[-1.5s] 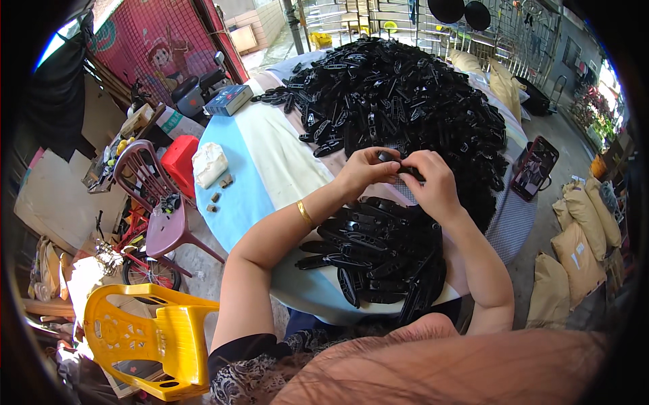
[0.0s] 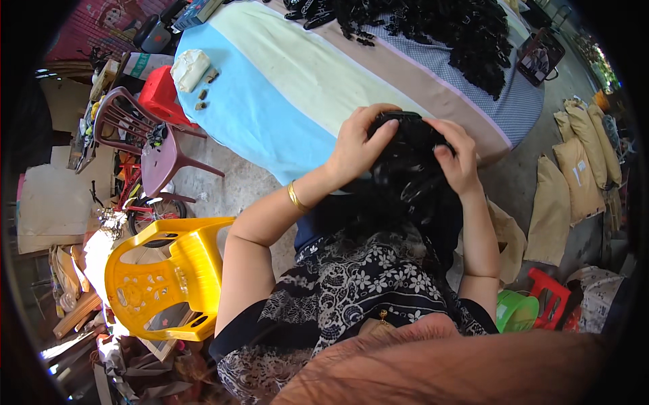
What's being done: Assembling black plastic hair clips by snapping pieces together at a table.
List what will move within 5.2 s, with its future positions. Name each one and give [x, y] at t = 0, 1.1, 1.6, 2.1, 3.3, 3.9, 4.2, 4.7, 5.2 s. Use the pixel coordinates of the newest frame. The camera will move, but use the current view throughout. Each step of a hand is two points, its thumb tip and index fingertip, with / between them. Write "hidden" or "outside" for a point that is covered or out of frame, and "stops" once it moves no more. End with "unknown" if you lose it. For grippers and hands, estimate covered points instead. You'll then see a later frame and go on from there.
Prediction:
large heap of black clip parts: [426, 22] [426, 22] [426, 22] outside outside outside outside stops
black hair clip: hidden hidden hidden hidden hidden [403, 98] [403, 98] [427, 107] [432, 109]
left hand: [390, 124]/[391, 111] [400, 210]/[405, 196] [314, 20]/[294, 8] outside outside [331, 11]/outside [355, 34]/outside [436, 132]/[448, 89] [436, 135]/[437, 87]
right hand: [429, 148]/[426, 121] [411, 184]/[425, 183] [431, 119]/[434, 114] outside outside outside [449, 44]/[452, 44] [453, 119]/[454, 108] [445, 118]/[447, 111]

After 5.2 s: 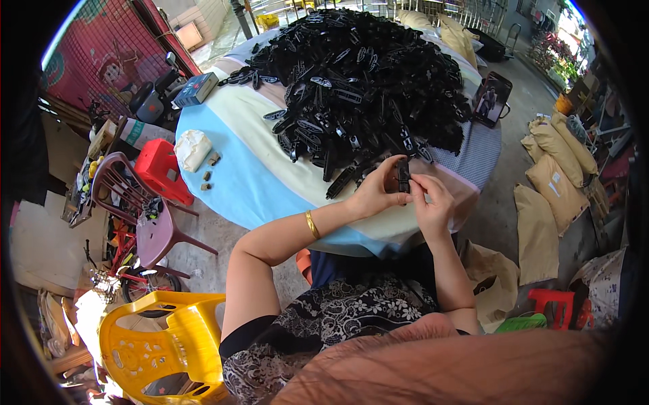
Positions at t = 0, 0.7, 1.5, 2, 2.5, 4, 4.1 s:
black hair clip: [403, 176] [400, 192] [401, 212] stops
left hand: [408, 198]/[404, 156] [399, 185]/[410, 191] [388, 227]/[395, 208] [381, 196]/[388, 180] [389, 188]/[394, 174] [390, 198]/[399, 190] [390, 201]/[400, 190]
right hand: [413, 182]/[414, 175] [422, 195]/[414, 188] [412, 193]/[409, 182] [402, 171]/[398, 165] [405, 175]/[406, 167] [400, 196]/[397, 187] [400, 196]/[397, 187]

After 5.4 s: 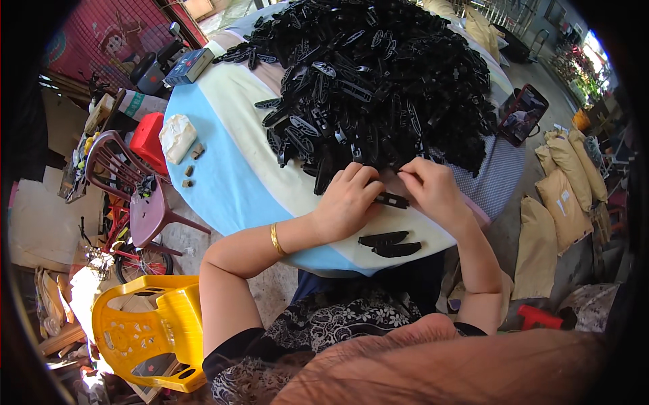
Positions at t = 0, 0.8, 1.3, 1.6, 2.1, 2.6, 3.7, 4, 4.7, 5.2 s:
black hair clip: [390, 200] [383, 192] [379, 199] [386, 209] [395, 222] [397, 246] stops
black hair clip: [334, 197] [334, 197] [334, 197] [334, 197] [334, 197] [340, 194] [403, 193] [401, 195] [392, 218] [398, 221]
left hand: [375, 205]/[381, 188] [389, 200]/[389, 181] [383, 179]/[395, 190] [394, 201]/[398, 207] [385, 231]/[396, 207] [334, 215]/[332, 189] [399, 199]/[405, 183] [396, 194]/[405, 182] [402, 201]/[399, 214] [391, 229]/[400, 210]
right hand: [402, 178]/[406, 173] [409, 199]/[405, 195] [412, 202]/[407, 197] [412, 218]/[404, 206] [396, 226]/[400, 204] [384, 227]/[384, 208] [415, 192]/[420, 189] [412, 196]/[419, 191] [404, 223]/[415, 208] [400, 236]/[401, 202]

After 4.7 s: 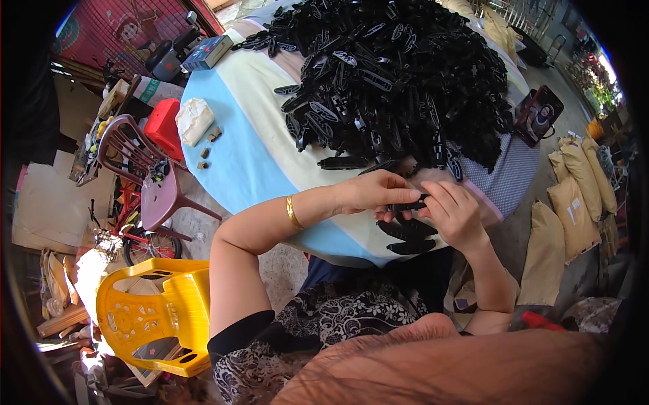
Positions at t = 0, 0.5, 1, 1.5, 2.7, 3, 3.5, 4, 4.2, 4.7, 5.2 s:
black hair clip: [408, 204] [411, 207] [412, 207] [404, 226] stops
black hair clip: [379, 168] [379, 168] [379, 168] [390, 166] [399, 177] [401, 182] [410, 194] [406, 211] stops
left hand: [416, 191]/[412, 204] [404, 219]/[413, 201] [403, 223]/[412, 196] [385, 175]/[382, 160] [409, 190]/[412, 176] [407, 190]/[412, 181] [403, 205]/[416, 173] [363, 176]/[352, 154] [345, 173]/[341, 162] [397, 182]/[402, 164] [402, 186]/[406, 170]
right hand: [417, 214]/[428, 199] [413, 226]/[415, 193] [415, 217]/[414, 194] [419, 177]/[416, 166] [419, 184]/[417, 176] [420, 191]/[419, 184] [414, 207]/[416, 184] [415, 220]/[416, 204] [411, 187]/[406, 177] [423, 175]/[434, 160] [416, 187]/[414, 182]

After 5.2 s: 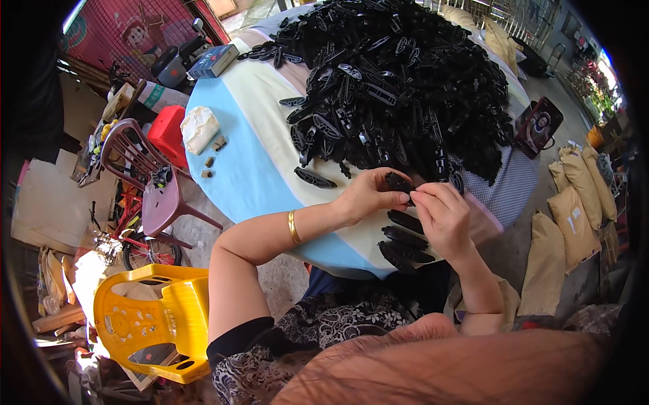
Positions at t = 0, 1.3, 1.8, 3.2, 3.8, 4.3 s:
black hair clip: [401, 186] [381, 235] stops
black hair clip: [315, 178] [315, 178] [397, 183] [416, 200] hidden hidden
left hand: [405, 198]/[408, 183] [355, 223]/[367, 196] [397, 184]/[398, 163] [410, 207]/[418, 169] [422, 212]/[423, 201] [422, 183]/[433, 166]
right hand: [418, 199]/[417, 194] [397, 192]/[396, 188] [411, 187]/[423, 179] [414, 211]/[422, 187] [479, 177]/[481, 170] [487, 181]/[491, 173]

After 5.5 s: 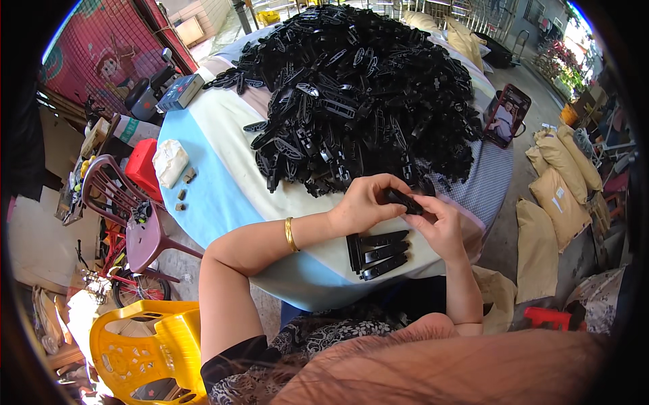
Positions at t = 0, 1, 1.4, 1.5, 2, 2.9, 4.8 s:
black hair clip: [404, 200] [402, 228] stops
black hair clip: hidden [440, 181] [420, 194] [408, 202] [408, 197] [405, 195] [410, 234]
left hand: [402, 211]/[406, 193] [414, 194]/[429, 183] [415, 206]/[429, 187] [404, 211]/[416, 193] [411, 213]/[417, 196] [404, 179]/[413, 191] [406, 198]/[416, 182]
right hand: [406, 218]/[410, 197] [444, 189]/[449, 180] [455, 190]/[457, 185] [445, 202]/[448, 195] [429, 207]/[430, 203] [429, 201]/[420, 195] [437, 184]/[446, 177]

